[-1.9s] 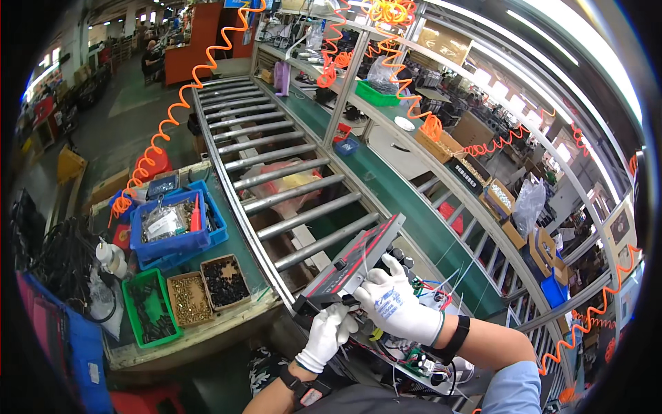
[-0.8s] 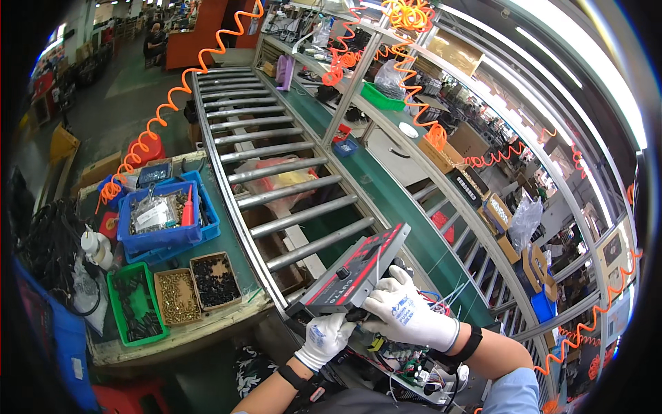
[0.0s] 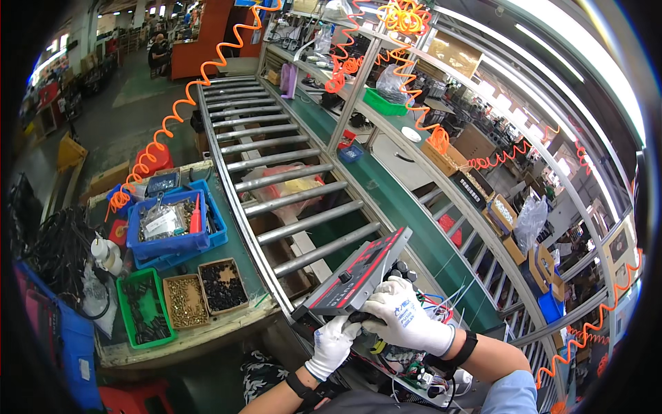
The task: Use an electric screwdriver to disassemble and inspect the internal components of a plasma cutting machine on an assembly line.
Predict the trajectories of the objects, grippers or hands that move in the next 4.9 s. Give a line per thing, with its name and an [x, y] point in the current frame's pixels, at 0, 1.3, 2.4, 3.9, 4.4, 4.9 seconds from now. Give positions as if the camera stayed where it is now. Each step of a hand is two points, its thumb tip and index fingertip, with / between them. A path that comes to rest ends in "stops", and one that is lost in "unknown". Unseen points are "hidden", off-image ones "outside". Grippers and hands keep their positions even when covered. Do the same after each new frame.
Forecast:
white zip tie: hidden hidden [402, 275] [361, 306] stops
left hand: [360, 326]/[356, 317] [363, 316]/[365, 308] [359, 307]/[364, 308] [360, 315]/[363, 318] [357, 330]/[354, 322] [364, 324]/[363, 322]
right hand: [372, 324]/[364, 310] [373, 326]/[366, 314] [426, 261]/[424, 255] [365, 310]/[356, 292] [365, 316]/[353, 296] [370, 316]/[351, 292]

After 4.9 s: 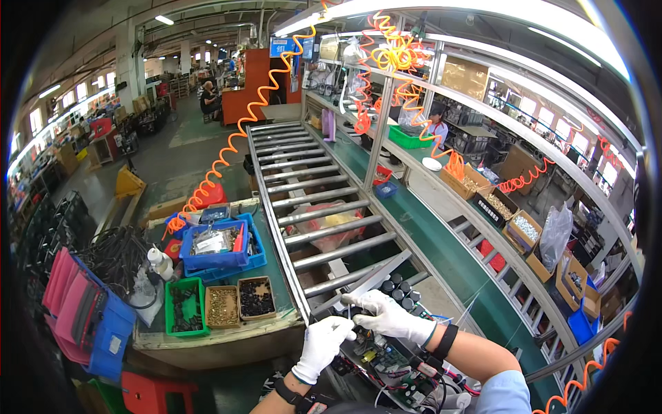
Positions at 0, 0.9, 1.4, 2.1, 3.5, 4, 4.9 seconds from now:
white zip tie: [350, 313] hidden hidden hidden [344, 328] hidden hidden
left hand: [349, 325]/[352, 325] [348, 310]/[345, 303] [361, 307]/[359, 303] [366, 316]/[367, 307] [345, 337]/[355, 338] [363, 333]/[365, 338] [347, 343]/[358, 339]
right hand: [358, 320]/[344, 298] [353, 318]/[341, 302] [361, 312]/[363, 301] [363, 316]/[368, 309] [353, 325]/[347, 321] [349, 337]/[354, 327] [356, 331]/[356, 324]

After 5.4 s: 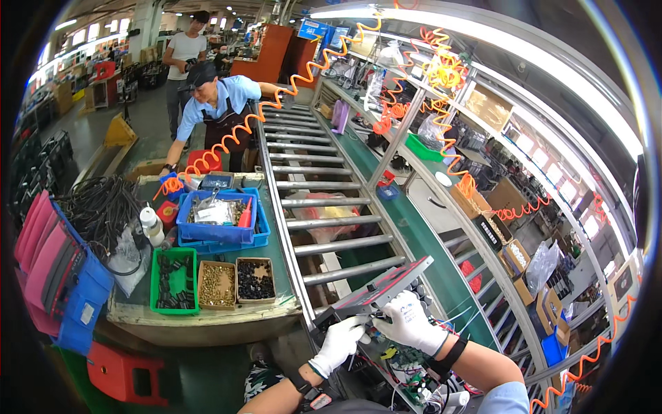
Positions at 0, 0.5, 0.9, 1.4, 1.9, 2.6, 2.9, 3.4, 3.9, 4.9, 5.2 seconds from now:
left hand: [362, 330]/[369, 322] [376, 321]/[381, 322] [369, 320]/[378, 321] [371, 321]/[378, 324] [356, 327]/[365, 327] [359, 323]/[365, 330] [353, 318]/[362, 326] [359, 321]/[362, 332] [361, 321]/[365, 331] [363, 318]/[365, 328] [357, 321]/[362, 320]

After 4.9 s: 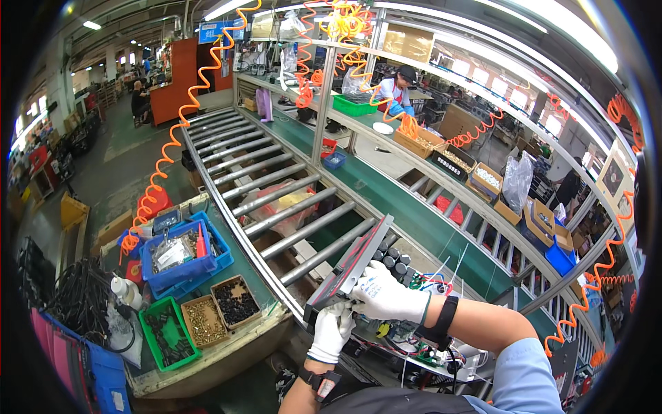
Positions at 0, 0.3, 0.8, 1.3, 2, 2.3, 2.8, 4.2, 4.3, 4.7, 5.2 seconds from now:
white zip tie: [351, 305] [352, 303] [353, 304] [348, 309] [339, 320] [331, 318] [331, 318] [331, 318] [331, 318] hidden hidden
white zip tie: hidden hidden hidden hidden hidden [333, 374] [299, 350] [327, 363] [330, 355] [374, 333] hidden
left hand: [343, 304]/[348, 313] [339, 309]/[343, 306] [343, 308]/[344, 305] [335, 326]/[338, 322] [313, 325]/[323, 328] [273, 323]/[317, 330] [304, 332]/[322, 326] [317, 362]/[315, 364] [320, 350]/[320, 351] [348, 306]/[348, 297] [361, 306]/[365, 292]
right hand: [356, 308]/[357, 296] [359, 307]/[355, 294] [357, 307]/[355, 294] [357, 309]/[358, 295] [357, 314]/[354, 301] [362, 364]/[364, 339] [295, 358]/[288, 364] [337, 372]/[335, 363] [344, 364]/[343, 356] [376, 345]/[374, 342] [385, 330]/[386, 324]

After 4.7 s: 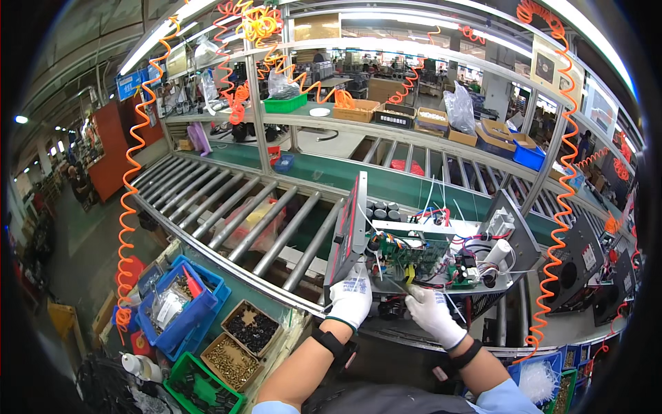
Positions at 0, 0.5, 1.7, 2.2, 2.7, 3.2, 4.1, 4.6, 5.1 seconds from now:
white zip tie: [399, 288] hidden hidden hidden [387, 286] [391, 282] [368, 285] [358, 266] [360, 267]
left hand: [361, 276]/[356, 269] [372, 274]/[369, 260] [372, 293]/[366, 277] [373, 291]/[370, 276] [367, 286]/[364, 273] [364, 283]/[361, 282] [356, 274]/[352, 273] [348, 286]/[347, 279] [354, 278]/[354, 275]
right hand: [408, 298]/[404, 297] [408, 281]/[405, 276] [408, 289]/[404, 283] [396, 288]/[391, 285] [390, 289]/[387, 281] [398, 287]/[394, 281] [376, 285]/[373, 282] [362, 285]/[358, 270] [366, 284]/[368, 281]

